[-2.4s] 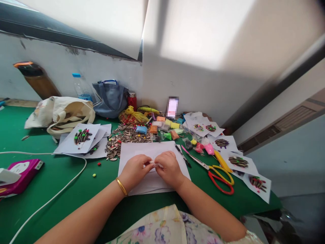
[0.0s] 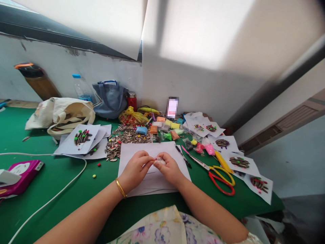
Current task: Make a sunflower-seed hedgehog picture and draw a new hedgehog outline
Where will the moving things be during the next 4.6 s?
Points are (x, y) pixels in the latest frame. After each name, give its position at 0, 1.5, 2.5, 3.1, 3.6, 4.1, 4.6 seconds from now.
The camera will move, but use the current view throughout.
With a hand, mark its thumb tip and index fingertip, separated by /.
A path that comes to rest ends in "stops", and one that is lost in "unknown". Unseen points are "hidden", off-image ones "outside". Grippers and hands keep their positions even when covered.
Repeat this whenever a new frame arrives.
small packet of white clay: (160, 160) (179, 143) stops
tiny piece of white clay: hidden (151, 154) (153, 161) stops
left hand: (153, 161)/(155, 163) (149, 155)/(152, 153) (155, 160)/(155, 165) (156, 162)/(154, 168) (154, 161)/(154, 166) (154, 160)/(154, 166) (154, 160)/(153, 161)
right hand: (155, 163)/(156, 161) (160, 158)/(155, 151) (154, 165)/(151, 159) (153, 167)/(151, 160) (153, 165)/(152, 159) (155, 164)/(153, 160) (156, 161)/(155, 163)

